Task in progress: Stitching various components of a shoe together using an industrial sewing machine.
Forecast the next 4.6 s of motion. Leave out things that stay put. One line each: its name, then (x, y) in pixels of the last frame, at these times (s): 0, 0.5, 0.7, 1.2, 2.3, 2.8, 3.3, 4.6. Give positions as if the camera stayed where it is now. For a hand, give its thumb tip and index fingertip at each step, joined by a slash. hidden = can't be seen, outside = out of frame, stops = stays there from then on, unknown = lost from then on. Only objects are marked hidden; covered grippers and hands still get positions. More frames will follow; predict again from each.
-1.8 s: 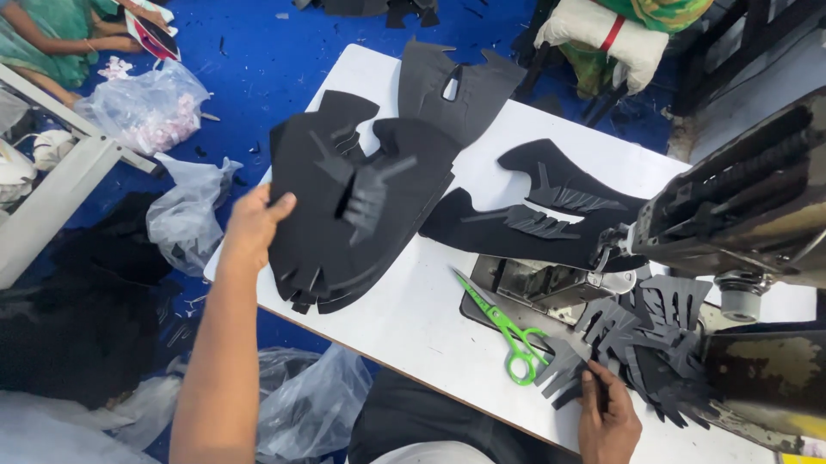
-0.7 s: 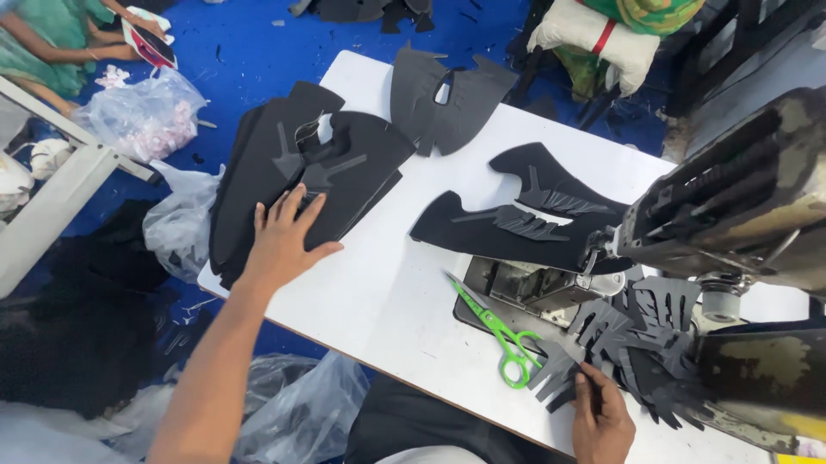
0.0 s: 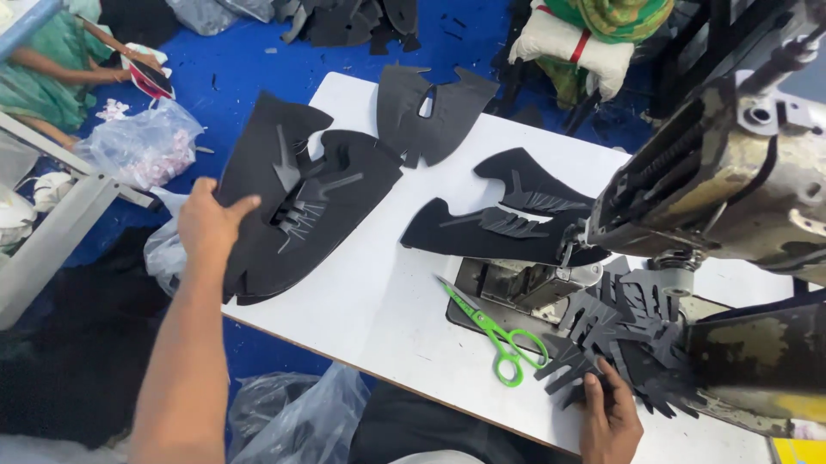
black shoe upper: (297, 200) (371, 333) (449, 440) (596, 397) (545, 374) (550, 375) stops
gray pronged overlay piece: (568, 369) hidden hidden hidden (545, 387) (538, 382) (540, 379) (545, 380)
left hand: (256, 200)/(214, 188) (336, 343)/(320, 323) (425, 411)/(442, 396) (551, 367)/(577, 350) (532, 365)/(511, 366) (522, 361)/(495, 359) (522, 360)/(495, 361) (538, 366)/(530, 318)
right hand: (591, 378)/(603, 363) (531, 450)/(530, 412) (521, 437)/(531, 424) (645, 444)/(641, 429) (635, 389)/(630, 385) (605, 382)/(592, 362) (610, 380)/(596, 360) (563, 393)/(584, 375)

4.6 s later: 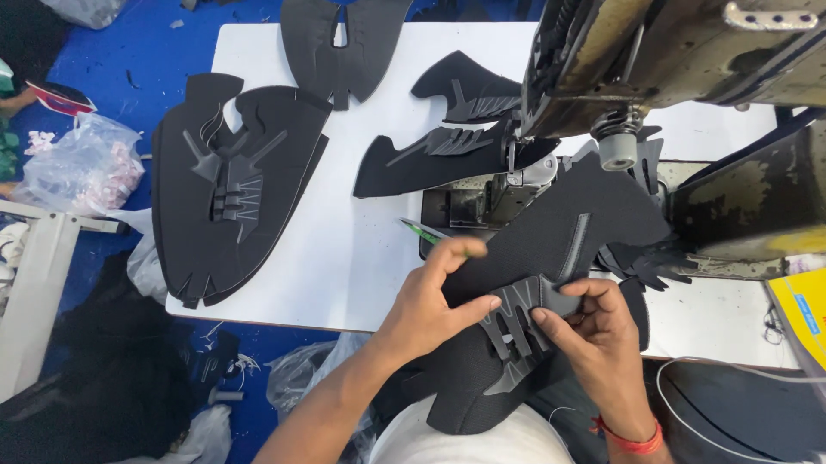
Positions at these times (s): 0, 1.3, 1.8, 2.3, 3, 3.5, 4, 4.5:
black shoe upper: (523, 296) (524, 296) (523, 294) (526, 270) (484, 229) (483, 196) stops
gray pronged overlay piece: (516, 309) (509, 314) (502, 315) (493, 302) (464, 235) (471, 196) (478, 195) (479, 201)
left hand: (496, 299)/(479, 252) (512, 304)/(501, 263) (511, 301)/(511, 264) (504, 274)/(495, 267) (478, 207)/(466, 207) (484, 171)/(483, 170) (483, 173)/(461, 102) (485, 189)/(479, 126)
right hand: (544, 315)/(563, 291) (543, 326)/(562, 297) (545, 330)/(545, 307) (535, 318)/(534, 289) (502, 263)/(508, 236) (514, 208)/(512, 184) (530, 207)/(524, 199) (526, 191)/(511, 162)

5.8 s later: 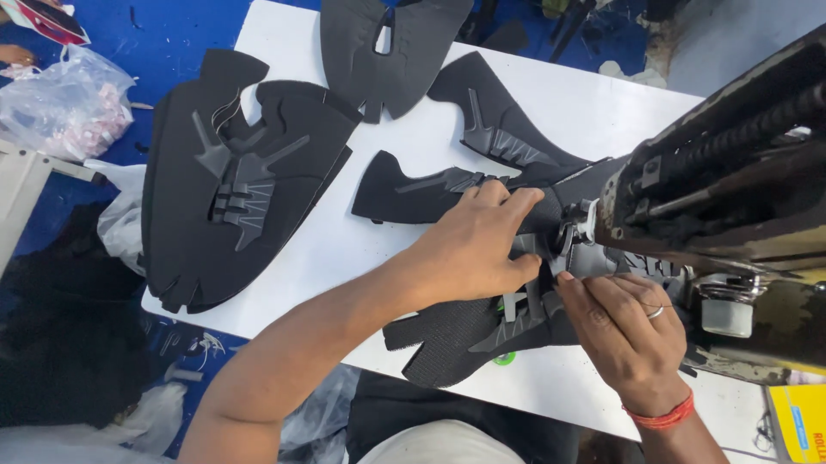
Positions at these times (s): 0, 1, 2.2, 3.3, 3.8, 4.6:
black shoe upper: (523, 271) (534, 267) (544, 254) (559, 263) (565, 272) (531, 256)
gray pronged overlay piece: (521, 277) (523, 281) (534, 259) (538, 260) (543, 258) (514, 229)
left hand: (531, 268)/(532, 191) (549, 284)/(533, 191) (551, 267)/(543, 168) (551, 261)/(564, 156) (554, 261)/(560, 154) (545, 193)/(537, 146)
right hand: (567, 282)/(567, 278) (571, 292)/(586, 266) (591, 265)/(599, 240) (594, 263)/(605, 244) (603, 260)/(610, 243) (532, 374)/(517, 366)

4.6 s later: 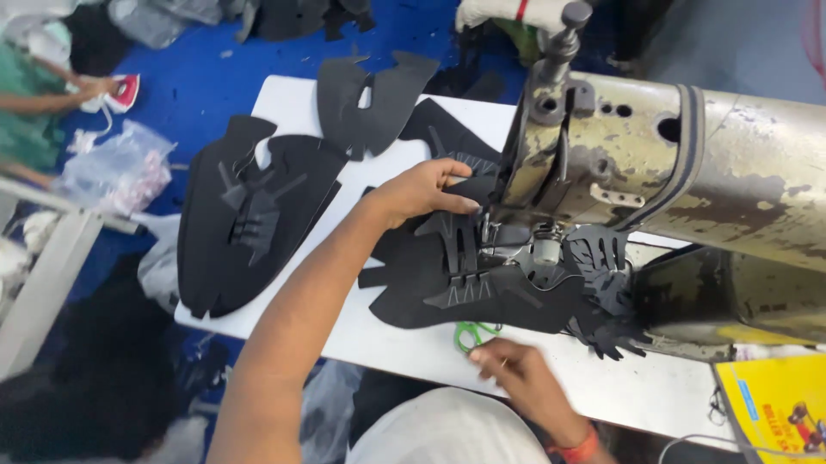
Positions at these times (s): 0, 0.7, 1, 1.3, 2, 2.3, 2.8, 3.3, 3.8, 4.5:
black shoe upper: (465, 258) (457, 231) (455, 230) (455, 233) (448, 230) (448, 238) (448, 238) (448, 238) (448, 238) (464, 255)
gray pronged overlay piece: (454, 238) (487, 274) (474, 274) (474, 275) (476, 274) (484, 270) (484, 270) (484, 270) (484, 270) hidden
black shoe upper with gray overlays: (445, 148) (445, 148) (445, 148) (445, 148) (445, 148) (445, 148) (385, 225) (384, 225) (401, 65) hidden
green scissors: (469, 333) (469, 333) (469, 333) (469, 333) (469, 333) (469, 333) (478, 358) (427, 272) (434, 301) (459, 317)
left hand: (472, 209)/(473, 176) (472, 251)/(469, 259) (467, 252)/(470, 245) (468, 251)/(466, 243) (470, 250)/(471, 252) (405, 256)/(403, 254) (407, 255)/(404, 260) (404, 254)/(410, 251) (368, 108)/(368, 58) (480, 264)/(461, 209)
right hand: (477, 359)/(470, 357) (577, 284)/(586, 262) (518, 279)/(490, 243) (518, 278)/(491, 243) (522, 278)/(493, 245) (458, 395)/(448, 378) (486, 380)/(486, 376) (442, 324)/(441, 310) (463, 351)/(466, 326) (541, 270)/(503, 240)

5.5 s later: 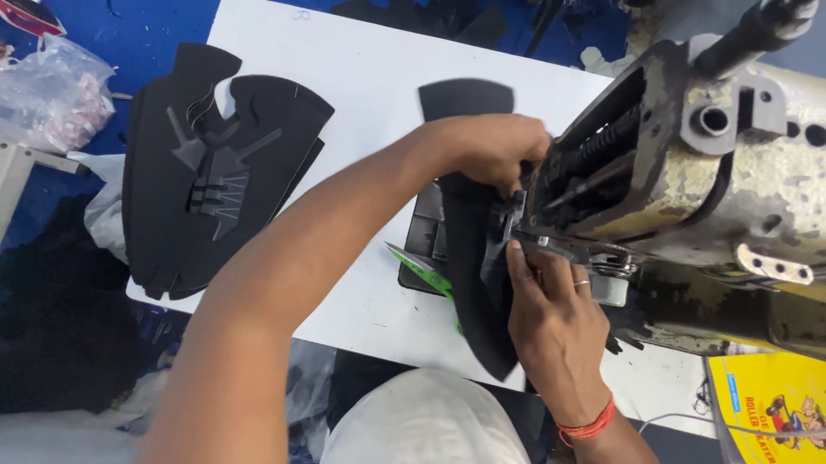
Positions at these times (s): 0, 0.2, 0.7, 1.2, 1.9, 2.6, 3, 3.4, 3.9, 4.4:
black shoe upper: (484, 232) (487, 229) (487, 247) (488, 240) (482, 245) (474, 247) (474, 244) (476, 246) stops
gray pronged overlay piece: (497, 258) (491, 259) (494, 264) (491, 244) (490, 258) (481, 263) (482, 262) (483, 263) (485, 264) (484, 257)
left hand: (510, 195)/(522, 181) (532, 193)/(561, 177) (533, 165)/(554, 106) (495, 202)/(508, 150) (488, 262)/(497, 195) (487, 247)/(493, 200) (487, 248)/(493, 200) (486, 248)/(493, 201) (488, 249)/(493, 201) (504, 254)/(490, 210)
right hand: (526, 285)/(511, 243) (525, 280)/(510, 244) (532, 280)/(515, 246) (529, 282)/(523, 262) (515, 272)/(514, 260) (511, 270)/(508, 254) (512, 270)/(506, 260) (511, 267)/(509, 260) (507, 265)/(507, 261) (529, 287)/(519, 268)

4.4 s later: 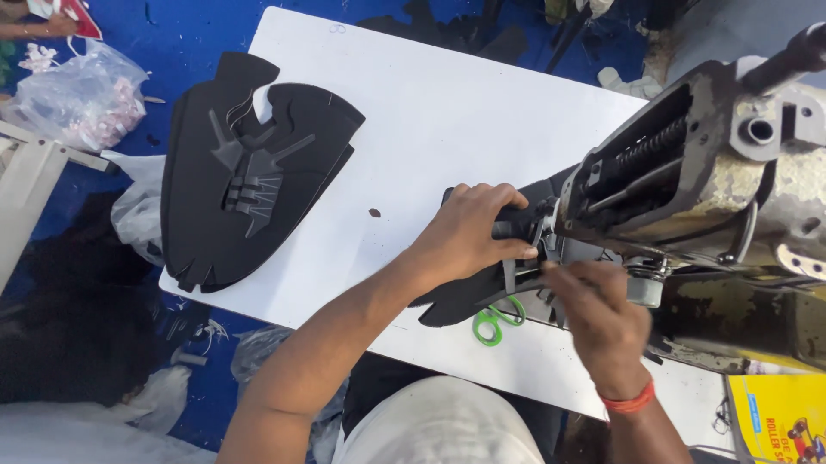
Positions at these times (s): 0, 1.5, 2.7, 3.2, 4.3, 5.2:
black shoe upper: (512, 247) (517, 245) (520, 238) (518, 239) (519, 236) (515, 230)
gray pronged overlay piece: (515, 258) (519, 257) (523, 227) (523, 228) (534, 258) (530, 253)
left hand: (533, 256)/(520, 213) (532, 258)/(522, 205) (530, 255)/(542, 179) (527, 256)/(548, 175) (521, 262)/(517, 247) (519, 259)/(517, 246)
right hand: (557, 289)/(549, 269) (555, 271)/(561, 247) (567, 263)/(572, 238) (566, 261)/(571, 240) (624, 293)/(681, 268) (580, 277)/(569, 246)

